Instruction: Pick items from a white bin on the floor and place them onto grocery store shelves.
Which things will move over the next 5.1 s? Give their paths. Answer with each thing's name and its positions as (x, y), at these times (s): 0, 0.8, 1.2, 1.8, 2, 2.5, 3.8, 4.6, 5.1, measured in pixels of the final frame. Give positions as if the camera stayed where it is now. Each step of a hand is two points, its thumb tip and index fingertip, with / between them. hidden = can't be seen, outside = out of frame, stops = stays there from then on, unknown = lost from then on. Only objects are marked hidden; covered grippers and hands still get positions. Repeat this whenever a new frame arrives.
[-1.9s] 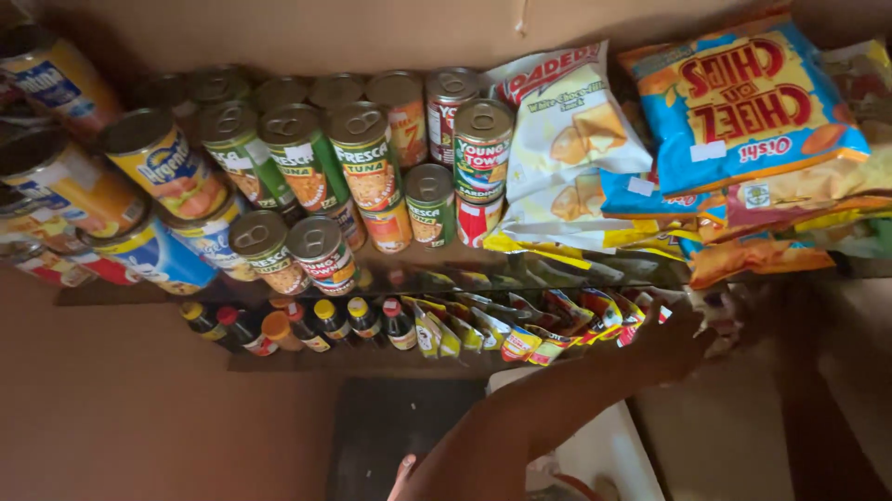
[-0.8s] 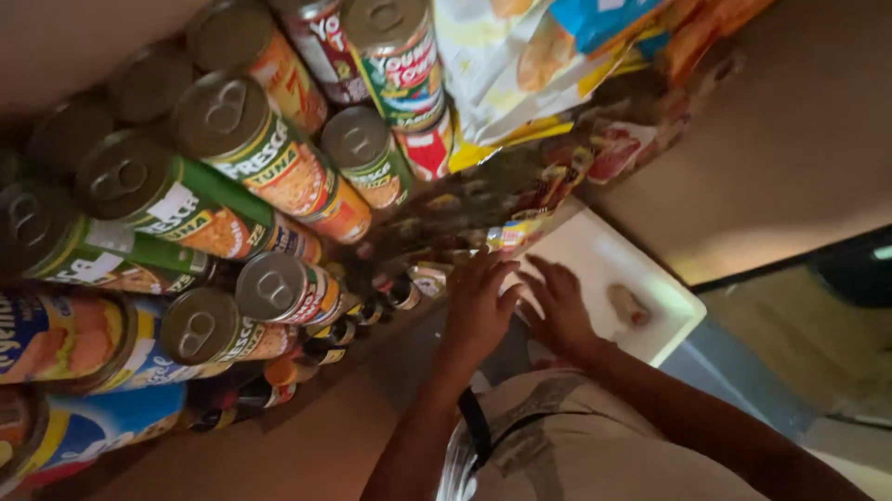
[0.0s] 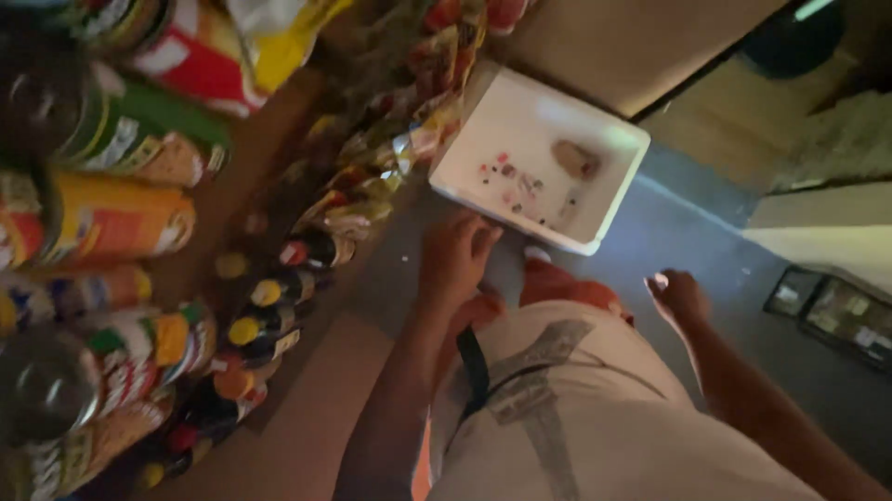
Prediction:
tan sugar packet with red label: (573, 159) (573, 159) (603, 150) (626, 156) (658, 165) (624, 201) (445, 283) (464, 276) (464, 280)
left hand: (498, 231)/(483, 234) (605, 209)/(600, 207) (591, 189)/(586, 187) (620, 180)/(606, 175) (645, 169)/(618, 164) (631, 193)/(595, 192) (446, 329)/(423, 306) (480, 294)/(463, 266) (476, 283)/(461, 260)
right hand: (644, 274)/(655, 272) (644, 177)/(644, 174) (607, 159)/(612, 146) (631, 157)/(634, 148) (663, 163)/(658, 149) (643, 207)/(617, 199) (465, 286)/(457, 259) (477, 278)/(457, 257) (476, 271)/(471, 262)

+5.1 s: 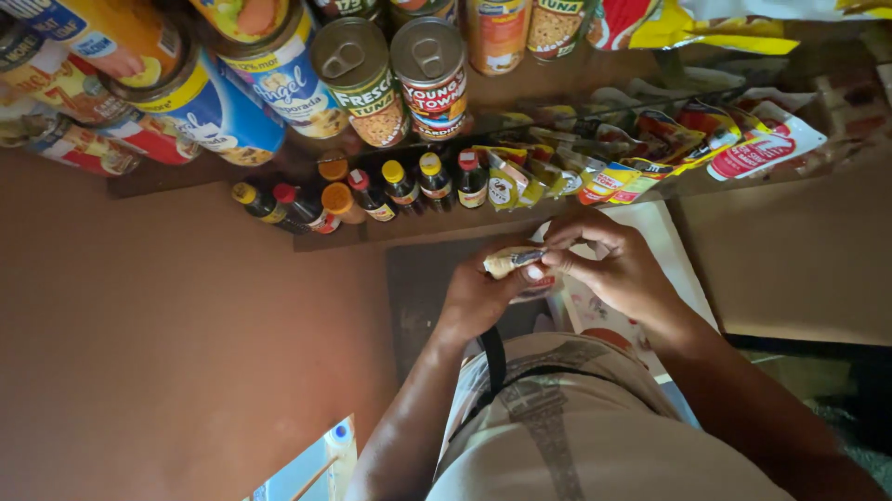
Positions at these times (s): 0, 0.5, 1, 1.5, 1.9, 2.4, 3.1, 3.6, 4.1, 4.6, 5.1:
tan sugar packet with red label: (520, 266) (534, 267) (529, 245) (539, 244) (550, 257) (568, 267) (597, 275) (601, 293) (607, 292) (628, 279) (642, 289)
left hand: (537, 269)/(537, 248) (514, 242)/(518, 245) (499, 226)/(503, 246) (545, 263)/(538, 234) (555, 266)/(554, 245) (577, 273)/(569, 245) (605, 276)/(598, 254) (602, 274)/(596, 268) (606, 262)/(602, 263) (623, 315)/(619, 280) (628, 340)/(629, 306)
right hand: (549, 259)/(550, 250) (554, 243)/(553, 238) (546, 275)/(538, 255) (553, 291)/(557, 253) (560, 300)/(562, 282) (582, 315)/(583, 289) (605, 289)/(618, 280) (624, 287)/(631, 272) (625, 283)/(629, 269) (667, 260)/(664, 255) (644, 269)/(639, 251)

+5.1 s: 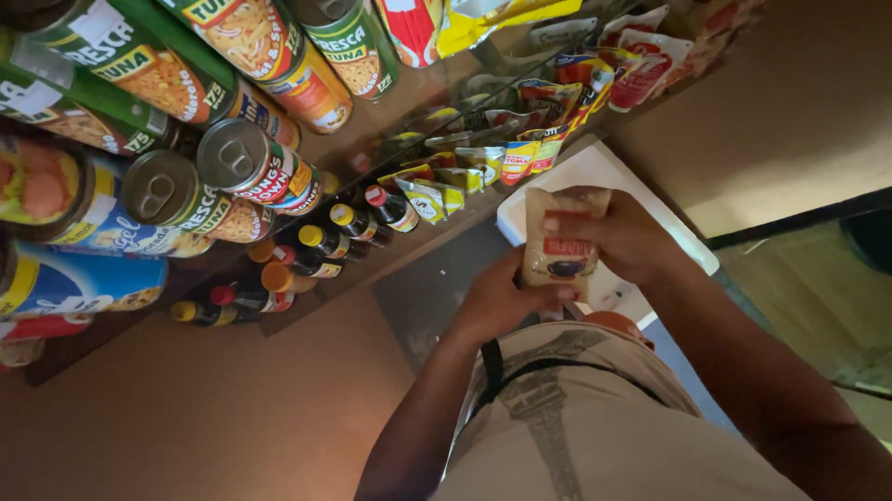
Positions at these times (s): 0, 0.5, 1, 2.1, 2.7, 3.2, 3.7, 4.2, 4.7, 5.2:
tan sugar packet with red label: (563, 242) (557, 242) (545, 234) (535, 239) (538, 236) (565, 217) (599, 203) (633, 204) (643, 173) (680, 157)
left hand: (567, 295)/(560, 261) (561, 282)/(554, 251) (556, 271)/(545, 252) (545, 263)/(517, 217) (548, 253)/(535, 221) (585, 239)/(555, 195) (616, 218)/(582, 185) (622, 196)/(632, 185) (662, 208)/(608, 167) (707, 207)/(648, 154)
right hand: (556, 224)/(549, 207) (553, 239)/(549, 218) (561, 254)/(551, 241) (556, 288)/(558, 255) (561, 279)/(561, 247) (595, 256)/(590, 227) (634, 205)/(620, 210) (649, 173)/(646, 197) (668, 168)/(645, 180) (698, 171)/(680, 167)

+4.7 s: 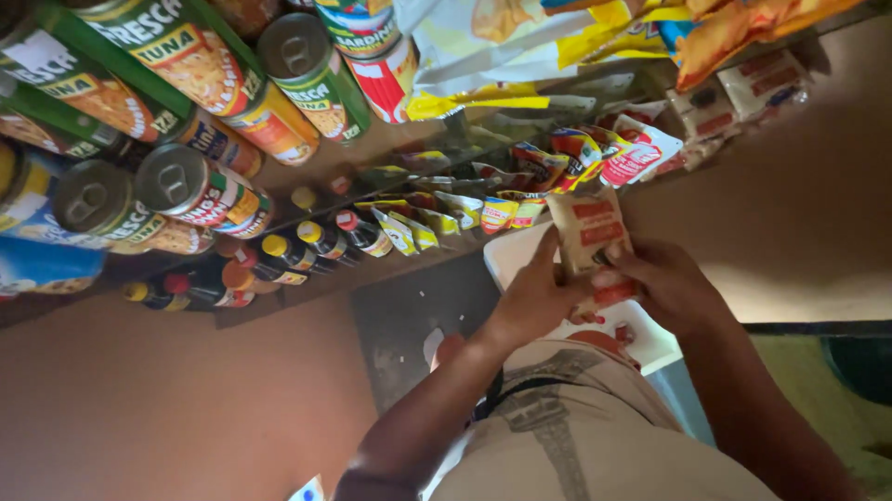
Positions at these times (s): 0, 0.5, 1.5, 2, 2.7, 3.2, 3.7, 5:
tan sugar packet with red label: (594, 246) (632, 244) hidden hidden hidden hidden hidden hidden
left hand: (597, 287)/(565, 229) (639, 301)/(606, 230) (707, 143)/(702, 128) (685, 147)/(678, 130) (675, 191)/(685, 179) (671, 188)/(682, 171) (608, 243)/(604, 239) (368, 312)/(362, 283)
right hand: (617, 250)/(596, 254) (642, 263)/(630, 252) (722, 118)/(748, 97) (712, 145)/(708, 119) (689, 178)/(685, 180) (690, 189)/(691, 180) (690, 224)/(684, 219) (493, 329)/(507, 305)

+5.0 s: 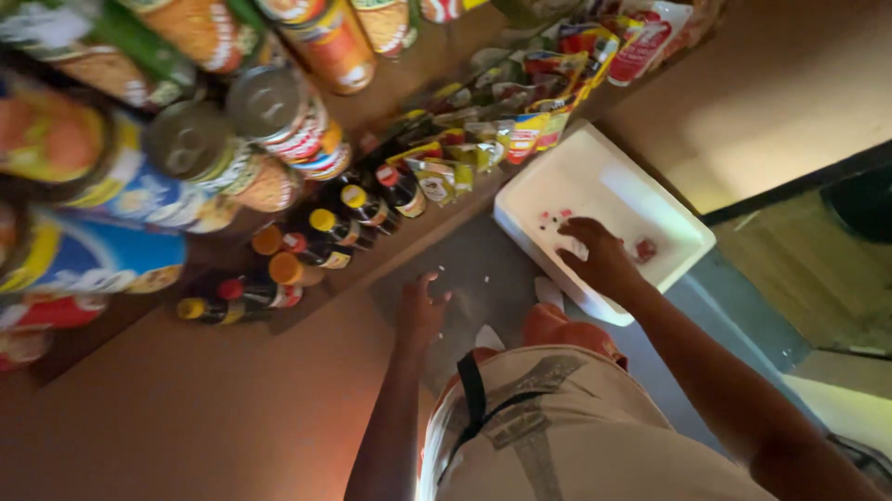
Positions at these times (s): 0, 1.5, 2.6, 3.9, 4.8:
left hand: (451, 294)/(435, 274) (510, 309)/(501, 296) (562, 308)/(560, 299) (615, 321)/(608, 292) unknown
right hand: (560, 253)/(561, 228) (636, 356)/(643, 347) (589, 321)/(590, 316) (625, 300)/(627, 289) (653, 340)/(658, 339)

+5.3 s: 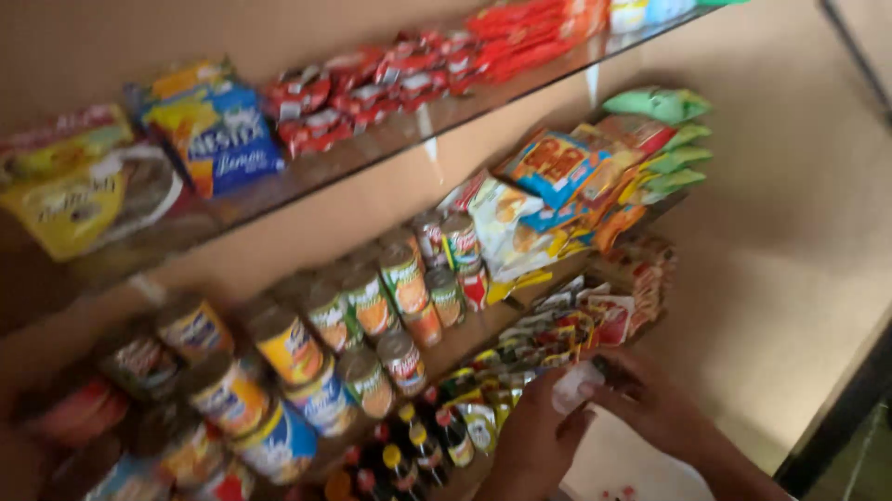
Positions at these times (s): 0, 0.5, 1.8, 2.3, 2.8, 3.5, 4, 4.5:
small clear bottle with dark cap: (576, 385) (574, 189) outside outside stops
stack of red sachets: (519, 39) (519, 39) (519, 39) (516, 52) (512, 47) (515, 49) (514, 43) (500, 47)
left hand: (588, 412)/(566, 366) (551, 267)/(519, 213) (558, 197)/(548, 179) (539, 168)/(529, 147) (494, 65)/outside (478, 77)/(456, 35) (465, 60)/(454, 33) (479, 73)/(451, 22)
right hand: (592, 393)/(591, 359) (568, 226)/(571, 193) (598, 29)/outside (552, 53)/(568, 32) (547, 56)/(546, 24) (569, 46)/outside (556, 46)/outside (548, 50)/outside

